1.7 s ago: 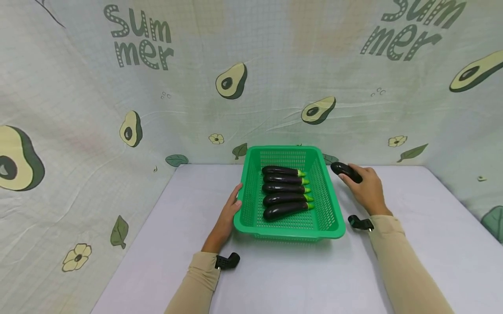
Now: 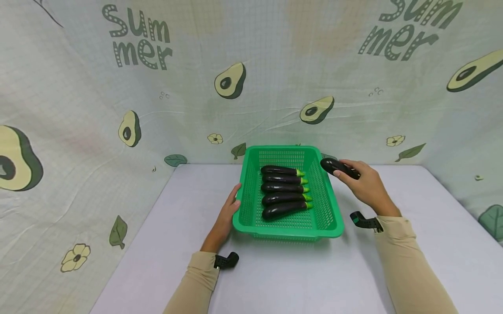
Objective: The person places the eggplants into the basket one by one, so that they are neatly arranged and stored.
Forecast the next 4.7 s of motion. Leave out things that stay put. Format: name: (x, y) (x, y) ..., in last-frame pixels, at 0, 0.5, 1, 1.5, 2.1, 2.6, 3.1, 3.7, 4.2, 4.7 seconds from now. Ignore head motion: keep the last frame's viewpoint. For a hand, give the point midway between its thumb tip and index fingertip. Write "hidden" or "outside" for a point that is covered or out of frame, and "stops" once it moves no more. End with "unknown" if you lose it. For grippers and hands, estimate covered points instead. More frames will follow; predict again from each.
dark purple eggplant: (341, 169) (337, 170) (333, 171) (323, 175) (305, 178) (291, 186) (286, 196) (284, 205) (284, 211) (284, 212)
right hand: (343, 167) (337, 169) (334, 170) (323, 173) (304, 178) (289, 187) (285, 199) (281, 208) (280, 213) (280, 214)

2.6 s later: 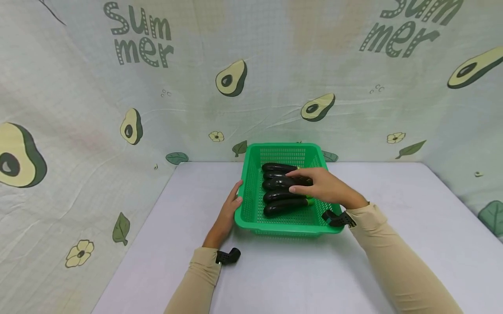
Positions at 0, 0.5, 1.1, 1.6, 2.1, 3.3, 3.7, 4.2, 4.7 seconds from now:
dark purple eggplant: (292, 183) (288, 193) (286, 202) (285, 208) (285, 209) (288, 220) stops
right hand: (290, 184) (286, 196) (282, 205) (281, 210) (282, 211) (291, 193) (321, 171) (347, 173) (357, 183)

